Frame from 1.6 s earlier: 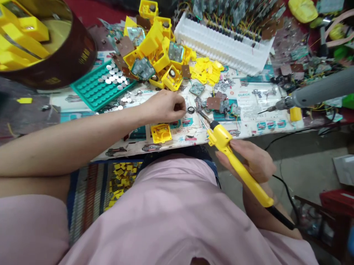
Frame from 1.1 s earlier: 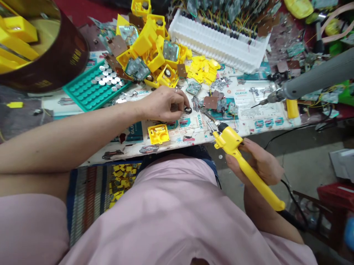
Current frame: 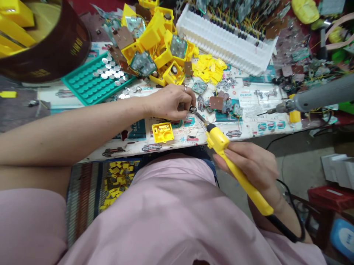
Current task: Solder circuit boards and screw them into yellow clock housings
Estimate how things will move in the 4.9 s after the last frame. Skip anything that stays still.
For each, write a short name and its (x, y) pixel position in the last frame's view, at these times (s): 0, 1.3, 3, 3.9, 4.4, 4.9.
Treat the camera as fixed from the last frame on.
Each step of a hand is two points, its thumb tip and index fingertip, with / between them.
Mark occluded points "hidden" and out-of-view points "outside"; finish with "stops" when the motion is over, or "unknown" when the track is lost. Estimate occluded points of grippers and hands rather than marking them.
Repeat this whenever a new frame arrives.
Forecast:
yellow soldering iron: (230, 162) (256, 167) (231, 162) (229, 161) (246, 163) (322, 179)
left hand: (186, 113)/(183, 114) (181, 122)/(178, 126) unknown
right hand: (215, 156)/(222, 153) (238, 155)/(254, 147) (213, 156)/(219, 154) (214, 157)/(218, 157) (223, 157)/(235, 151) (291, 153)/(284, 145)

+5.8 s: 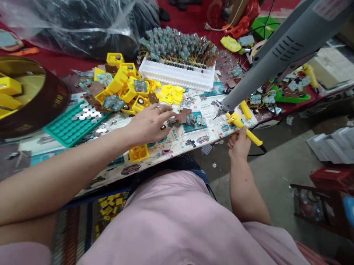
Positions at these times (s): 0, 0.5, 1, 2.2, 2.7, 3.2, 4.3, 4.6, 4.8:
small round black speaker: (163, 127) (163, 127) (163, 127) (163, 127) (163, 127) (163, 127) (151, 150) (156, 148) (158, 147)
bunch of brown and green circuit boards: (185, 119) (190, 120) (188, 130) (247, 149) hidden hidden hidden hidden hidden
left hand: (169, 126)/(175, 116) (182, 131)/(184, 129) unknown
right hand: (248, 123)/(237, 134) (185, 144)/(190, 116) (186, 123)/(182, 120) (248, 138)/(240, 132) unknown

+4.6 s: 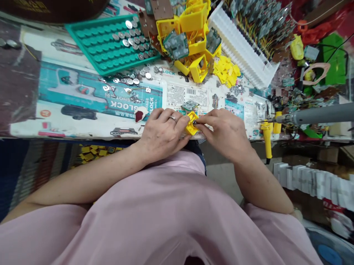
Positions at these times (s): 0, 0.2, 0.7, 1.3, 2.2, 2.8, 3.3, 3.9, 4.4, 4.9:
small round black speaker: (195, 123) (196, 123) (196, 123) (198, 123) (197, 123) (195, 128) (192, 128) (191, 129) (187, 127) (187, 124)
green and brown circuit board: (190, 106) (190, 106) (190, 106) (190, 106) (190, 106) (191, 108) (196, 108) (206, 123) (208, 123) (211, 128)
left hand: (190, 133)/(186, 119) (190, 132)/(187, 119) (188, 131)/(185, 124) (189, 131)/(186, 124) (187, 131)/(185, 124) (188, 132)/(192, 118) (181, 132)/(187, 118) (182, 131)/(190, 115) (190, 130)/(200, 97) (191, 133)/(192, 95)
right hand: (197, 125)/(196, 124) (199, 123)/(198, 123) (204, 126)/(201, 131) (201, 128)/(201, 128) (198, 128)/(196, 124) (197, 106)/(189, 105) (204, 114)/(196, 109) (211, 129)/(205, 127) (213, 128)/(208, 122) (212, 130)/(206, 128)

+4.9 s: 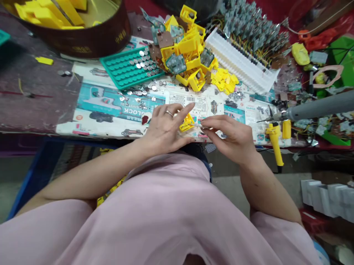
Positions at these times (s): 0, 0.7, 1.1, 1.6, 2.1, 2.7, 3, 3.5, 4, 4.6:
yellow clock housing: (186, 123) (183, 125) (180, 124) (182, 126) (181, 125) (182, 126) (182, 126) stops
green and brown circuit board: (204, 127) (194, 125) (190, 131) (192, 123) (188, 130) (184, 128) (183, 126) (180, 119) (181, 126) (179, 123)
left hand: (190, 135)/(189, 102) (184, 134)/(190, 105) (174, 129)/(186, 118) (177, 136)/(184, 128) (176, 135)/(181, 130) (175, 132)/(179, 129) (175, 133)/(181, 125) (174, 132)/(179, 125) (174, 132)/(179, 124) (173, 131)/(177, 128)
right hand: (205, 130)/(199, 128) (202, 127)/(196, 125) (200, 135)/(191, 136) (200, 123)/(192, 116) (198, 134)/(189, 129) (188, 134)/(184, 129) (187, 135)/(185, 131) (183, 120)/(184, 116) (183, 121)/(182, 121) (186, 131)/(181, 127)

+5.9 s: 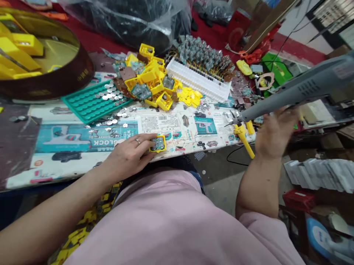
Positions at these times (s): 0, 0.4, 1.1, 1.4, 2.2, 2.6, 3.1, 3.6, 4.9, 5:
grey hanging electric screwdriver: (301, 88) (306, 94) (234, 67) (253, 111) (240, 72) (231, 80) (208, 125) (195, 133) (173, 98) (172, 97)
right hand: (270, 118)/(269, 99) (237, 128)/(231, 106) (195, 111)/(213, 86) (186, 122)/(191, 115) (192, 111)/(200, 81) (187, 103)/(188, 89) (174, 120)/(176, 98) (157, 139)/(169, 147) unknown

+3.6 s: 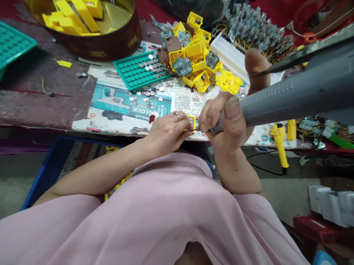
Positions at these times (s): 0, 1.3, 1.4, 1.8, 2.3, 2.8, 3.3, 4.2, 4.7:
yellow clock housing: (190, 124) (188, 125) (188, 125) (188, 124) (188, 125) (188, 123) (168, 96) (159, 120) (151, 124)
grey hanging electric screwdriver: hidden (259, 55) (258, 53) (285, 57) (271, 40) (348, 85) outside hidden hidden
left hand: (191, 129)/(189, 131) (182, 129)/(187, 126) (182, 129)/(186, 126) (184, 130)/(187, 126) (183, 129)/(187, 126) (183, 132)/(187, 124) (157, 91)/(166, 100) (143, 139)/(157, 109) (137, 141)/(151, 105)

